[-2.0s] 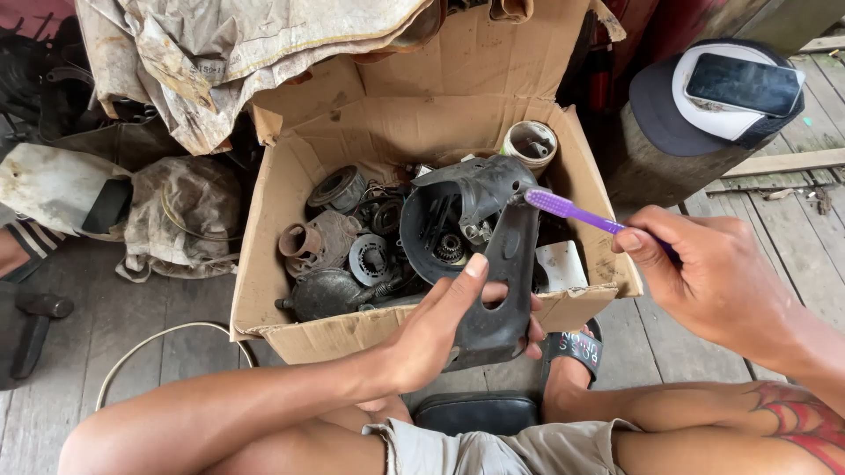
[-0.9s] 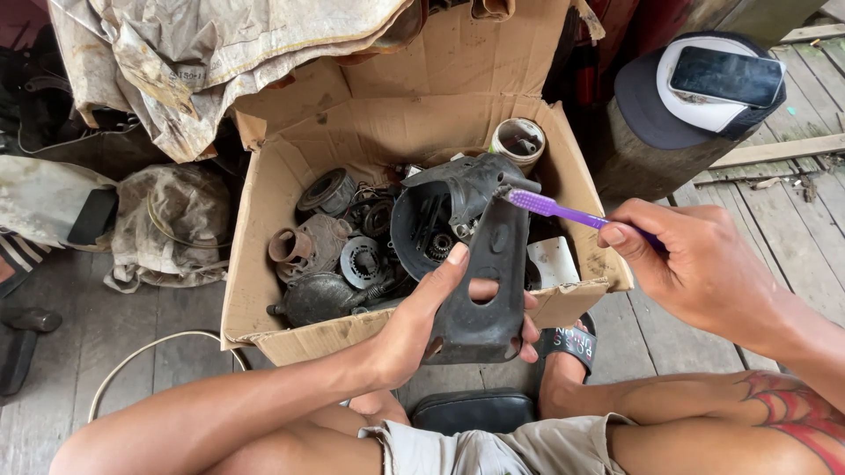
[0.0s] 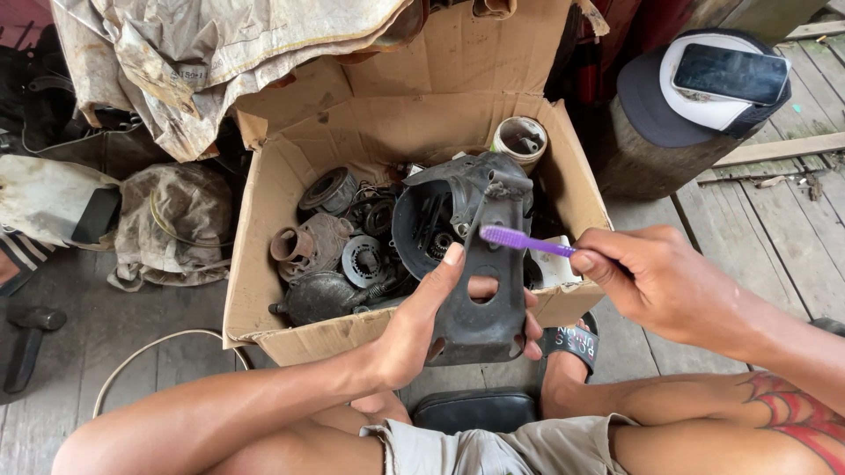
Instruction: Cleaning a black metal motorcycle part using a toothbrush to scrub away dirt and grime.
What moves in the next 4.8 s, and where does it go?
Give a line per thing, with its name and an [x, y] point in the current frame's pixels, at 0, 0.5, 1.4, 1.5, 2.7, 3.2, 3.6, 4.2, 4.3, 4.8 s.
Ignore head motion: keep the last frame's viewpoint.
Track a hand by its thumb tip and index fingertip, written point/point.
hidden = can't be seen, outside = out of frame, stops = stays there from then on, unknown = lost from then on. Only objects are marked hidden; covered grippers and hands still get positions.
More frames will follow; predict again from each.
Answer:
black triangular metal bracket: [488, 277] [491, 277] [487, 278] [481, 272] [490, 287] [503, 306] [499, 298] [483, 278] [477, 269] [483, 274]
purple toothbrush: [557, 249] [586, 218] [603, 205] [602, 220] [622, 235] [635, 243] [566, 259] [540, 273] [532, 281] [571, 227]
left hand: [458, 244]/[534, 313] [456, 246]/[541, 315] [457, 251]/[529, 317] [449, 248]/[530, 311] [452, 280]/[534, 314] [466, 293]/[544, 340] [463, 280]/[541, 333] [440, 239]/[531, 309] [436, 234]/[534, 301] [448, 244]/[534, 315]
right hand: [580, 261]/[591, 275] [613, 228]/[618, 242] [628, 209]/[631, 247] [618, 230]/[617, 235] [632, 237]/[660, 214] [665, 250]/[640, 254] [595, 267]/[586, 269] [563, 281]/[581, 296] [561, 286]/[586, 297] [597, 239]/[618, 258]

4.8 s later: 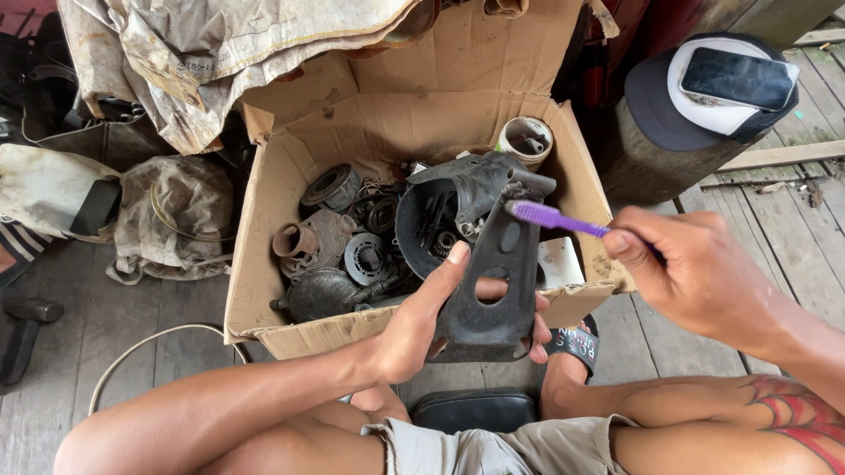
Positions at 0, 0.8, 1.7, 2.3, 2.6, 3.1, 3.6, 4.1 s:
black triangular metal bracket: [496, 274] [493, 273] [495, 274] [491, 264] [490, 266] [489, 268] [484, 266] [471, 246]
purple toothbrush: [584, 228] [584, 218] [584, 222] [548, 270] [538, 282] [560, 228] [546, 241] [522, 262]
left hand: [463, 243]/[546, 317] [463, 238]/[540, 314] [465, 243]/[543, 311] [462, 234]/[534, 301] [457, 235]/[538, 302] [459, 233]/[536, 306] [455, 230]/[534, 302] [434, 217]/[526, 268]
right hand: [611, 241]/[630, 260] [603, 239]/[619, 264] [613, 237]/[618, 263] [572, 280]/[591, 290] [559, 289]/[589, 302] [580, 239]/[595, 261] [574, 259]/[567, 268] [546, 274]/[569, 297]

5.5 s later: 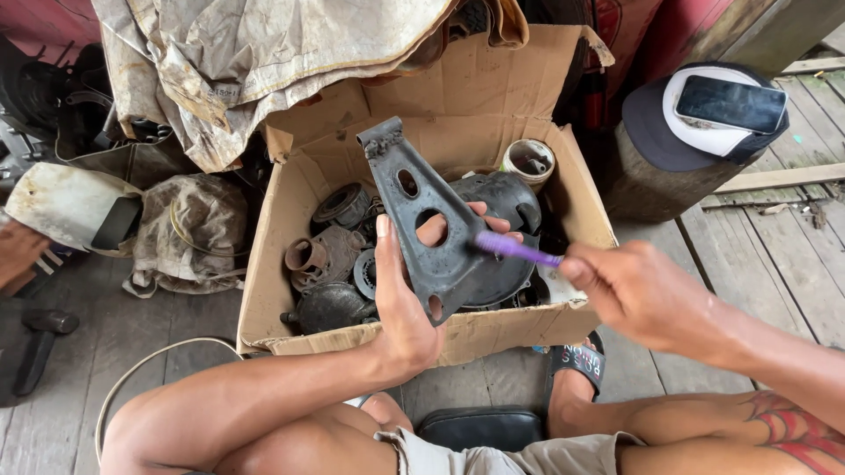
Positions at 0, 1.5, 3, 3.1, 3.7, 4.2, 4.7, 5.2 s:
black triangular metal bracket: [426, 224] [443, 230] [444, 233] [444, 231] [445, 233] stops
purple toothbrush: [544, 259] [521, 292] [520, 288] [533, 263] [533, 288] [532, 291] [539, 271] [548, 257]
left hand: [382, 219]/[486, 211] [401, 214]/[497, 230] [404, 214]/[497, 229] [405, 215]/[498, 229] [411, 213]/[495, 235] [409, 214]/[496, 235] [407, 214]/[495, 233] [413, 218]/[502, 233]
right hand: [566, 269]/[581, 293] [548, 279]/[562, 323] [544, 280]/[569, 318] [551, 261]/[575, 303] [551, 296]/[593, 314] [549, 300]/[599, 317] [560, 284]/[570, 302] [565, 268]/[567, 282]

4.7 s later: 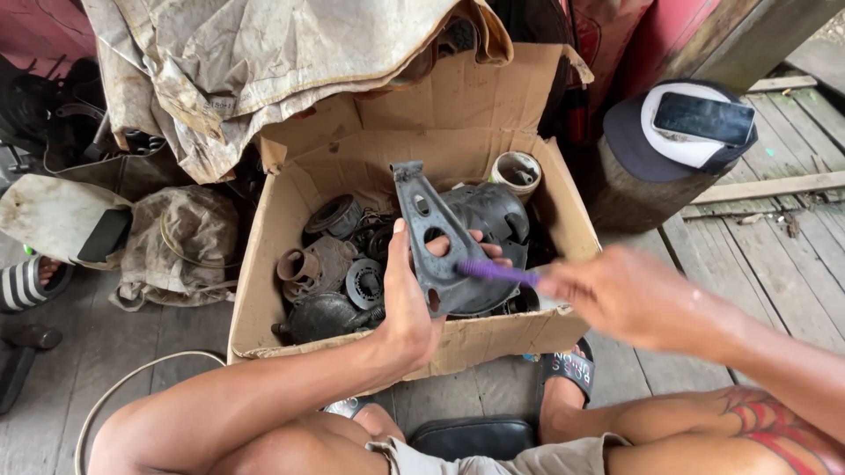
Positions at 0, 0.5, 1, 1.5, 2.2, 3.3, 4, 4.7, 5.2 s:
black triangular metal bracket: [434, 239] [440, 241] [440, 241] [438, 240] [436, 241] [439, 241] [496, 291] stops
purple toothbrush: [526, 277] [534, 263] [536, 257] [533, 264] [515, 303] [533, 279] [540, 292] [564, 248] [544, 296]
left hand: [398, 222]/[483, 240] [405, 225]/[490, 240] [408, 224]/[493, 248] [404, 224]/[487, 238] [401, 224]/[485, 244] [404, 224]/[487, 243] [475, 253]/[534, 325] stops
right hand: [546, 289]/[556, 307] [550, 274]/[553, 288] [549, 268]/[586, 283] [568, 274]/[539, 278] [532, 316]/[579, 331] [554, 290]/[575, 300] [557, 302]/[571, 302] [577, 260]/[600, 275] [558, 304]/[587, 314]

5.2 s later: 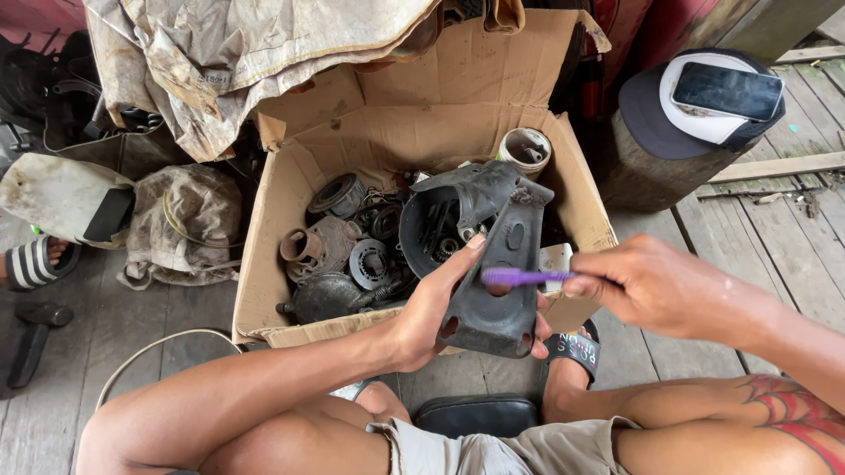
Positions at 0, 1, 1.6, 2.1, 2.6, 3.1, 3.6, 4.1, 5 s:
black triangular metal bracket: [503, 272] [491, 259] [499, 265] [481, 247] [446, 225] [442, 223] [437, 221] [438, 215] [442, 217]
purple toothbrush: [554, 277] [577, 243] [585, 282] [570, 256] [531, 282] [545, 249] [523, 284] [503, 293] [514, 290]
left hand: [480, 233]/[547, 308] [464, 223]/[541, 298] [472, 229]/[543, 309] [450, 212]/[527, 269] [412, 204]/[494, 231] [408, 202]/[493, 225] [402, 200]/[486, 221] [402, 196]/[492, 216] [407, 202]/[497, 218]
right hand: [569, 285]/[599, 296] [600, 263]/[621, 281] [606, 285]/[625, 308] [592, 268]/[624, 288] [548, 291]/[597, 311] [568, 256]/[560, 269] [538, 295]/[574, 315] [516, 302]/[549, 329] [529, 304]/[567, 320]

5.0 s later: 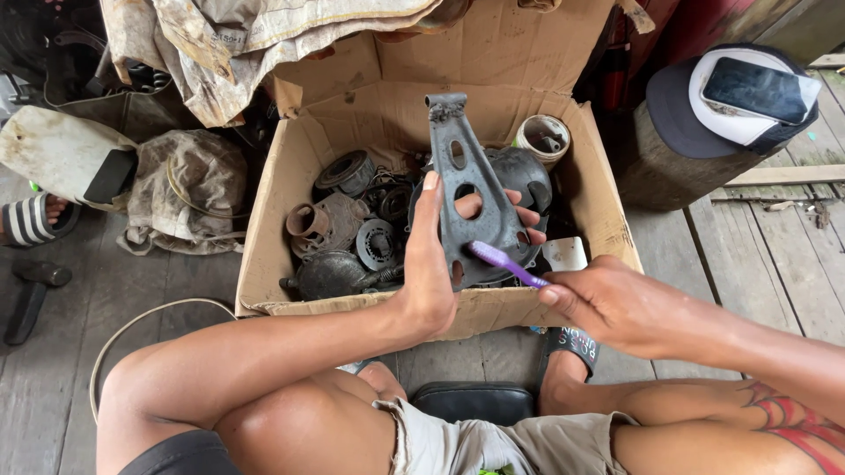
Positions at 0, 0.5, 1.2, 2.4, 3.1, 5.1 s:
black triangular metal bracket: [466, 197] [457, 200] [443, 192] [627, 232] [722, 291] [677, 168]
purple toothbrush: [528, 278] [527, 275] [539, 252] [737, 205] outside [710, 143]
left hand: [431, 178]/[522, 202] [422, 178]/[507, 206] [407, 171]/[497, 193] [597, 196]/[680, 242] [723, 241]/[761, 313] unknown
right hand: [544, 293]/[580, 312] [542, 285]/[563, 290] [554, 268]/[579, 270] [733, 250]/[750, 287] outside [702, 150]/[692, 169]

